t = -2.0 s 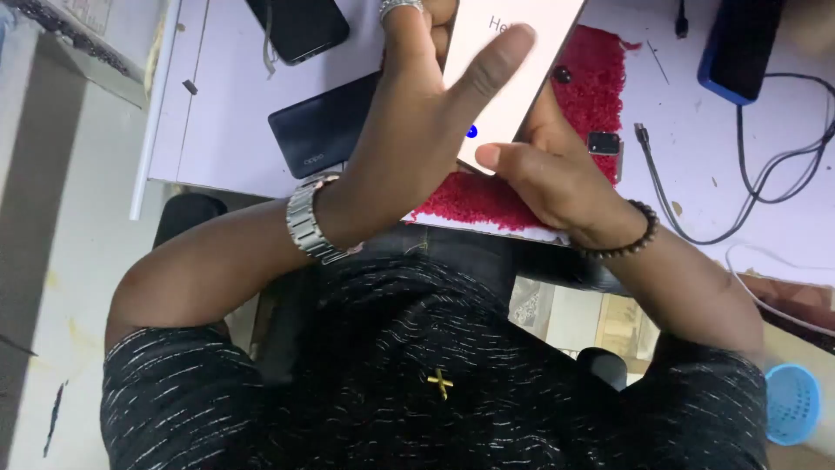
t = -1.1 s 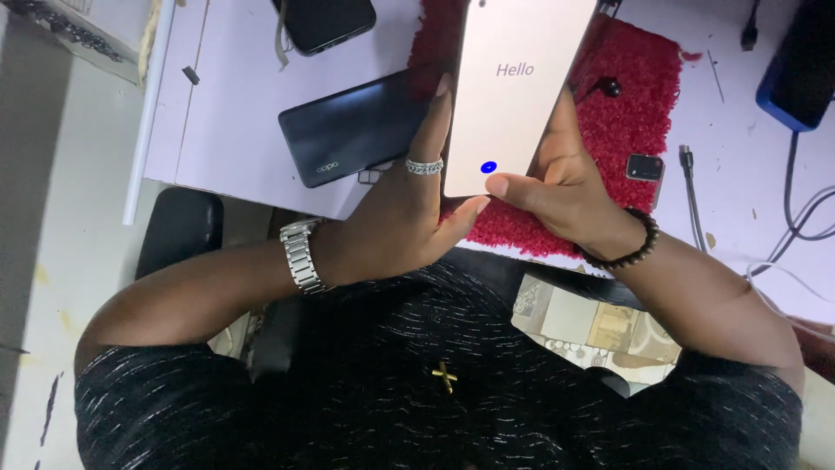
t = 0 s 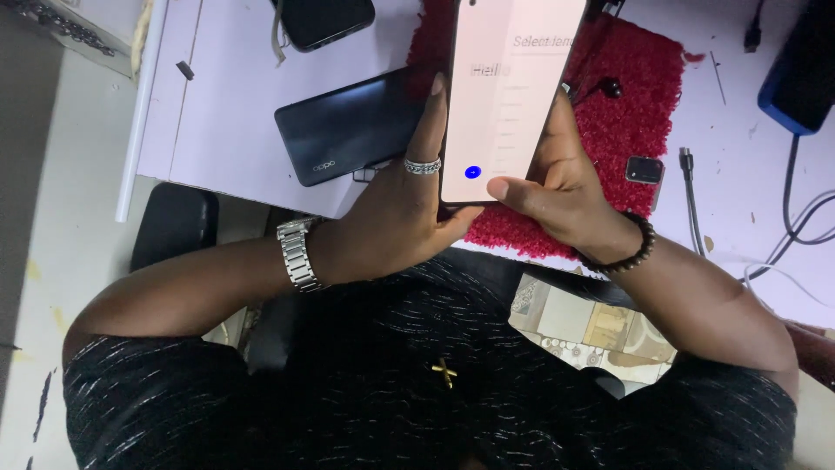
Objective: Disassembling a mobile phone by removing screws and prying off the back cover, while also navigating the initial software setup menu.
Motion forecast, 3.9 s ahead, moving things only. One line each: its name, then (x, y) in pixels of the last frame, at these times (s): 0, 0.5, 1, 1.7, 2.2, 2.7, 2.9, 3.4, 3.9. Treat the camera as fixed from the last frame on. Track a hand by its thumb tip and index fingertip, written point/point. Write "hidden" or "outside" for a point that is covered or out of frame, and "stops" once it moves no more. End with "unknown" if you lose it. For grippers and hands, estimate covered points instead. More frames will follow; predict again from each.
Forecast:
smartphone with lit screen: (509, 86) (501, 87) (494, 83) (507, 76) (606, 21) (593, 25) (603, 22) (572, 33) (567, 41)
left hand: (479, 209)/(437, 91) (487, 210)/(439, 79) (486, 206)/(435, 80) (484, 203)/(439, 69) (489, 213)/(475, 188) (494, 260)/(489, 220) (499, 262)/(481, 229) (489, 212)/(456, 228) (487, 219)/(459, 227)
right hand: (494, 180)/(516, 79) (514, 188)/(515, 68) (496, 182)/(506, 75) (508, 185)/(529, 56) (551, 143)/(634, 4) (551, 145)/(624, 5) (549, 146)/(638, 1) (541, 156)/(602, 11) (528, 157)/(597, 24)

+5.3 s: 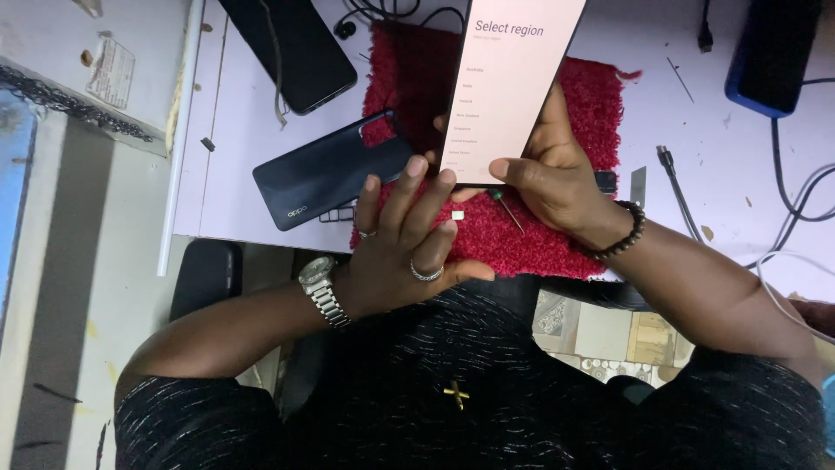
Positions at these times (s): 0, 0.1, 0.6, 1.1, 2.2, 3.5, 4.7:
left hand: (503, 278)/(454, 222) (503, 269)/(455, 218) (502, 256)/(455, 196) (502, 256)/(457, 192) (501, 256)/(456, 193) (500, 258)/(458, 197) (488, 249)/(447, 185)
right hand: (491, 164)/(510, 68) (492, 165)/(511, 67) (495, 157)/(512, 76) (525, 126)/(513, 75) (519, 137)/(508, 81) (497, 155)/(510, 80) (510, 143)/(514, 72)

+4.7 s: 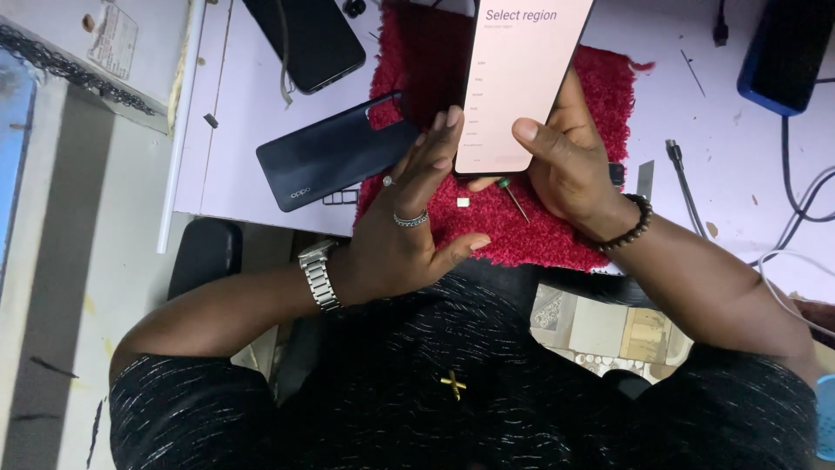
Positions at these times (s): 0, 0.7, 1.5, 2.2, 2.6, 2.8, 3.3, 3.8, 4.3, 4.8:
smartphone with lit screen: (518, 68) (519, 70) (517, 70) (509, 71) (511, 72) (510, 71) (510, 74) (505, 73) stops
right hand: (520, 128)/(528, 55) (538, 109)/(535, 49) (524, 156)/(529, 64) (496, 168)/(519, 63) (521, 175)/(522, 69) (520, 173)/(522, 62) (518, 173)/(522, 60) (501, 168)/(520, 64) (495, 172)/(516, 68) (507, 173)/(519, 60)

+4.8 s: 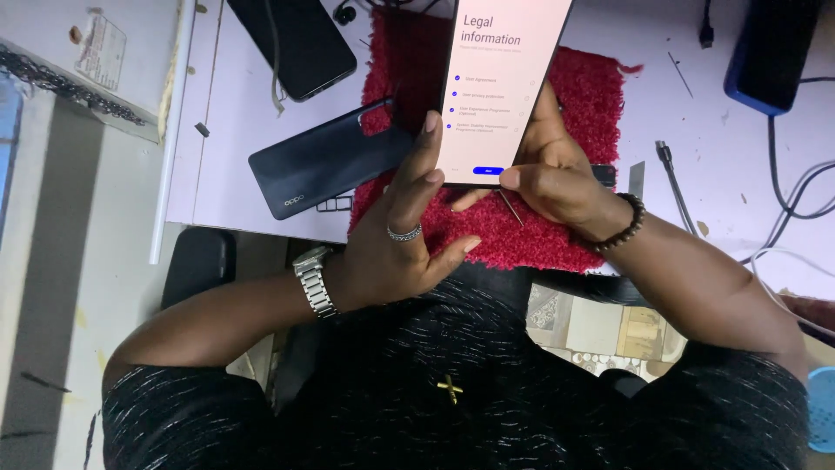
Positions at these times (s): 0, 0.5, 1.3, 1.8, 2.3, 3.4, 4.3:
left hand: (483, 234)/(441, 173) (484, 238)/(443, 178) (484, 238)/(443, 179) (484, 238)/(443, 178) (484, 239)/(444, 179) (483, 238)/(447, 179) (466, 218)/(430, 159)

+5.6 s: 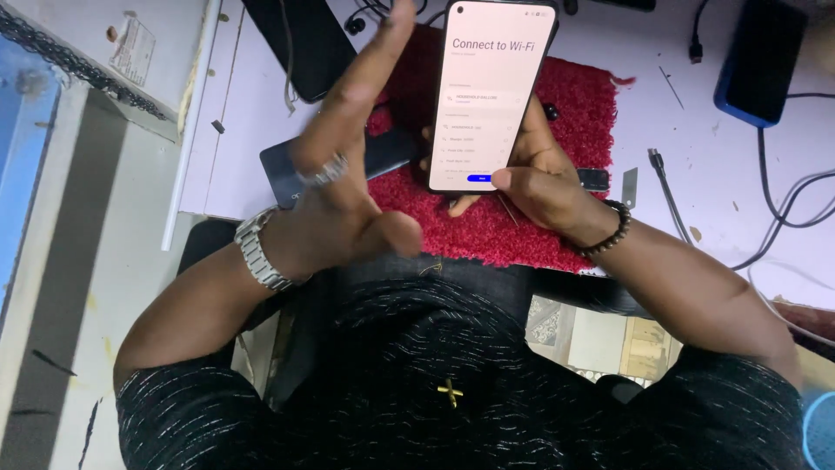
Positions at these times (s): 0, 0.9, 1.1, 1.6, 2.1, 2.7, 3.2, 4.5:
left hand: (418, 255)/(369, 65) (384, 228)/(374, 88) (460, 297)/(452, 221) (476, 259)/(455, 232) (470, 306)/(457, 252) (479, 259)/(474, 260) stops
right hand: (490, 176)/(490, 79) (562, 138)/(485, 72) (563, 135)/(488, 69) (544, 139)/(490, 67) (545, 136)/(491, 64) (541, 138)/(492, 70) (542, 136)/(491, 68) (492, 185)/(495, 74)

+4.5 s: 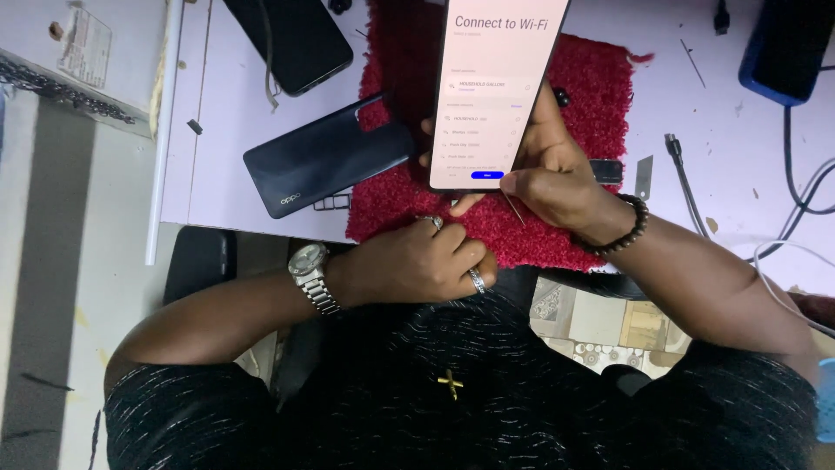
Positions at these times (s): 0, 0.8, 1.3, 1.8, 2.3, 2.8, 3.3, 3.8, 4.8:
smartphone with lit screen: (493, 81) (491, 83) (491, 84) (493, 85) (495, 81) (492, 78) (512, 55) (512, 80) (546, 21)
right hand: (496, 186)/(499, 65) (499, 184)/(499, 65) (498, 183)/(497, 65) (499, 182)/(501, 60) (496, 177)/(498, 62) (497, 174)/(500, 54) (584, 94)/(483, 49) (513, 191)/(535, 61) (606, 66)/(502, 23)

